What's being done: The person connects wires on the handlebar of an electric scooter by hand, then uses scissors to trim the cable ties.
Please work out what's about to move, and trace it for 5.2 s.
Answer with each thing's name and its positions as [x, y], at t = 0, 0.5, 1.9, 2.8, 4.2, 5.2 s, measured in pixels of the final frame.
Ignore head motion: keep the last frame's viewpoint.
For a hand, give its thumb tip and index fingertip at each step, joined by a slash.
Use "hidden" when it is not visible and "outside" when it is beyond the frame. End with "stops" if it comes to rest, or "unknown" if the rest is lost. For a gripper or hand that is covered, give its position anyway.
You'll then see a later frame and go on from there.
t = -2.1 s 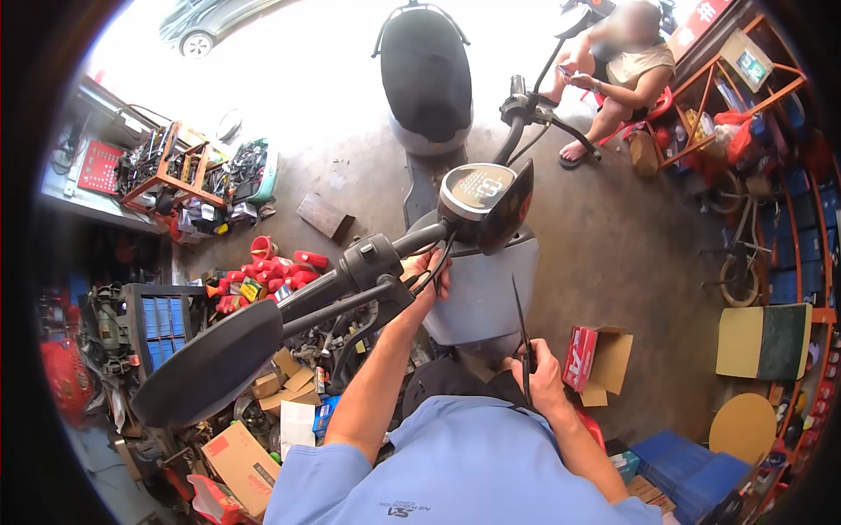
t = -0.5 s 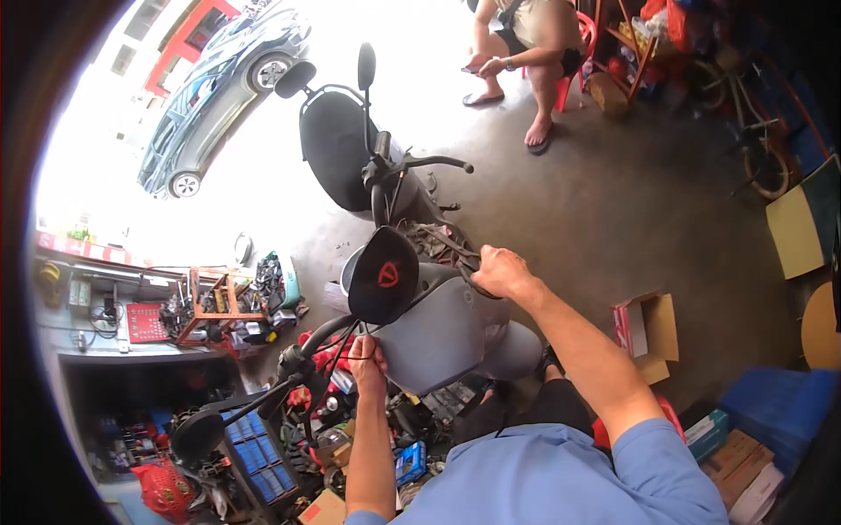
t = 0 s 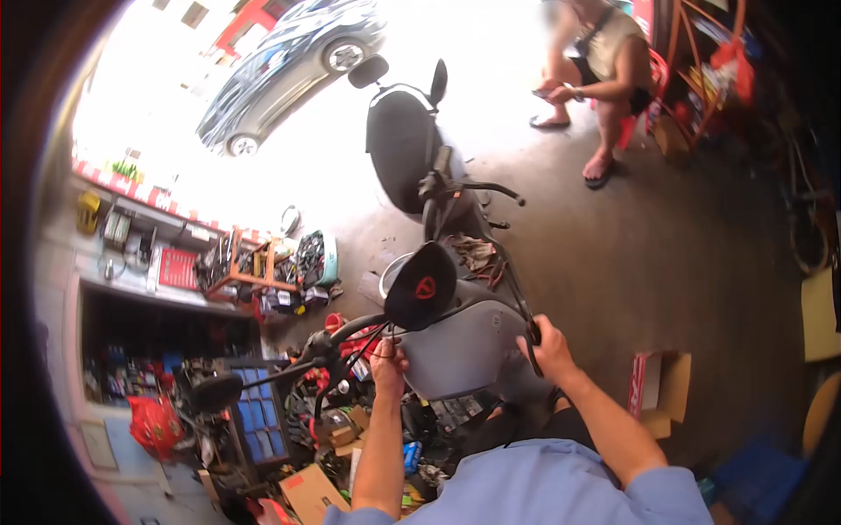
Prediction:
large black-handled scissors: [528, 320] [446, 397] [409, 407] [313, 363] [405, 304] [406, 304]
left hand: [385, 338]/[396, 341] [453, 399]/[456, 372] [417, 407]/[412, 409] [318, 356]/[325, 352] [411, 306]/[416, 308] [396, 336]/[400, 338]
right hand: [520, 338]/[531, 330] [459, 422]/[460, 396] [450, 249]/[451, 252] [483, 262]/[483, 260] [496, 347]/[495, 345] [492, 358]/[492, 357]

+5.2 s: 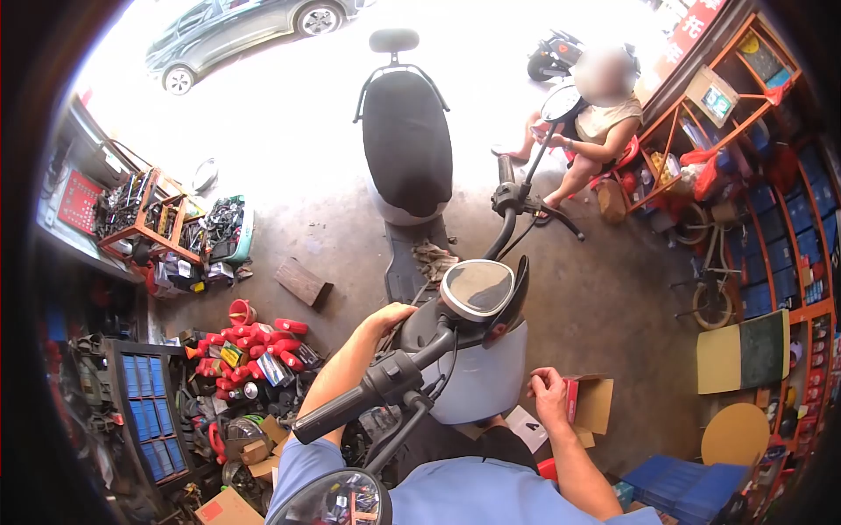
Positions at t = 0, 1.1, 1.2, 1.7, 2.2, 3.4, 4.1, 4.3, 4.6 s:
large black-handled scissors: [405, 312] [401, 310] [398, 311] [351, 359] hidden hidden hidden hidden hidden
left hand: [392, 349]/[389, 351] [414, 320]/[413, 319] [412, 321]/[410, 320] [366, 357]/[369, 362] [414, 378]/[415, 392] [409, 381]/[408, 392] [406, 383]/[405, 393] [418, 384]/[414, 391] [434, 368]/[425, 379]
right hand: [535, 377]/[533, 375] [536, 374]/[533, 373] [536, 373]/[534, 372] [547, 304]/[546, 300] [507, 263]/[508, 262] [509, 259]/[505, 259] [510, 259]/[509, 257] stops

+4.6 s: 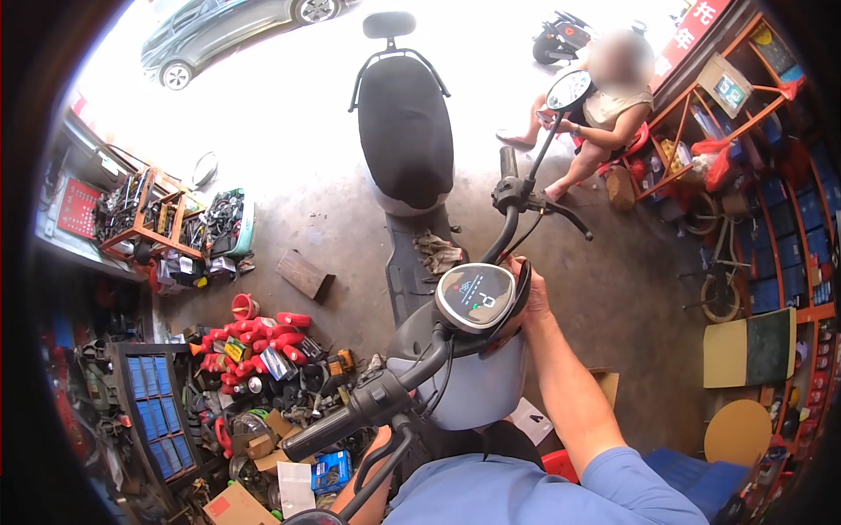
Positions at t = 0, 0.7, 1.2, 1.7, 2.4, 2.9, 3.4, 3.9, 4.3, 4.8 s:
large black-handled scissors: hidden hidden hidden hidden hidden hidden hidden hidden [455, 444] [504, 427]
left hand: [427, 383]/[418, 394] [417, 388]/[410, 397] [412, 388]/[406, 396] [407, 390]/[403, 397] [403, 391]/[399, 398] [401, 392]/[397, 398] [410, 389]/[405, 396] [411, 402]/[412, 409] [445, 417]/[448, 429] [460, 416]/[436, 395]
right hand: [516, 261]/[516, 262] [516, 265]/[516, 265] [516, 263]/[515, 263] [517, 261]/[507, 265] [518, 263]/[510, 265] [516, 263]/[506, 264] [536, 295]/[533, 288] [520, 390]/[517, 388] [477, 453]/[469, 441] [528, 447]/[520, 420]

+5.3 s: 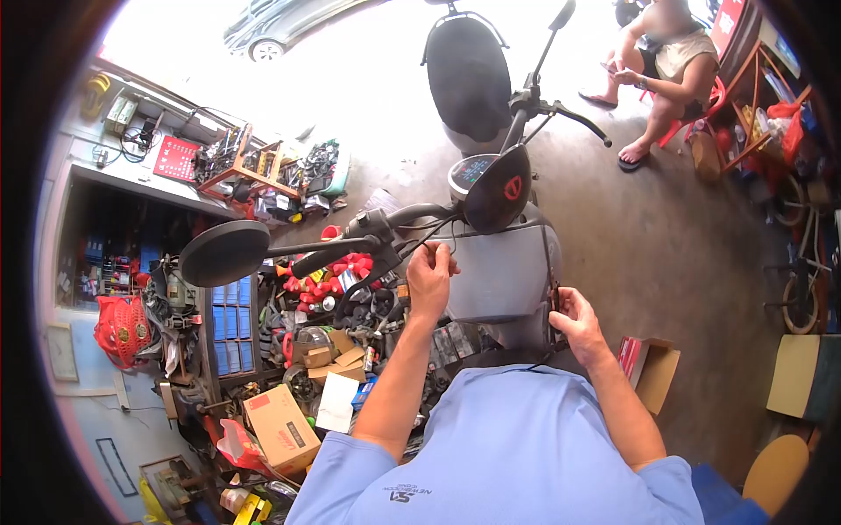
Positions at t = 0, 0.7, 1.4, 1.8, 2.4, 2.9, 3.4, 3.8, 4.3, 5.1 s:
large black-handled scissors: [552, 299] [564, 291] [528, 311] [495, 315] [477, 311] [493, 323] [495, 326] [494, 324] [498, 324] [479, 294]
left hand: [445, 246]/[447, 251] [449, 225]/[451, 240] [447, 238]/[453, 249] [449, 249]/[449, 255] [449, 248]/[450, 255] [445, 236]/[446, 244] [438, 234]/[444, 243] [443, 238]/[449, 245] [449, 238]/[451, 243] [452, 243]/[456, 249]
right hand: [549, 316]/[551, 294] [549, 315]/[548, 305] [513, 337]/[518, 328] [479, 334]/[493, 334] [463, 323]/[485, 322] [476, 335]/[494, 336] [478, 336]/[493, 340] [478, 336]/[493, 339] [483, 336]/[504, 333] [474, 313]/[497, 312]

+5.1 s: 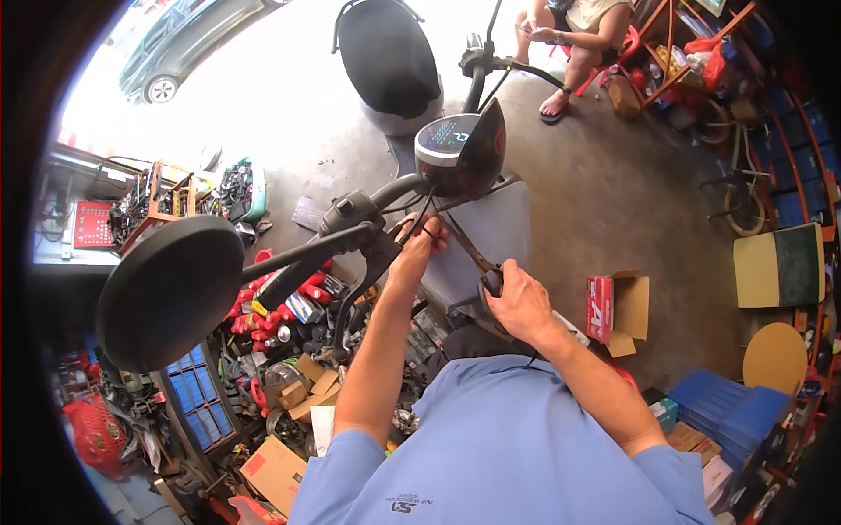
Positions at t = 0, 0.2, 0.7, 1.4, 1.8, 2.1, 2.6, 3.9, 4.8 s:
large black-handled scissors: [484, 266] [480, 265] [480, 269] [465, 264] [467, 259] stops

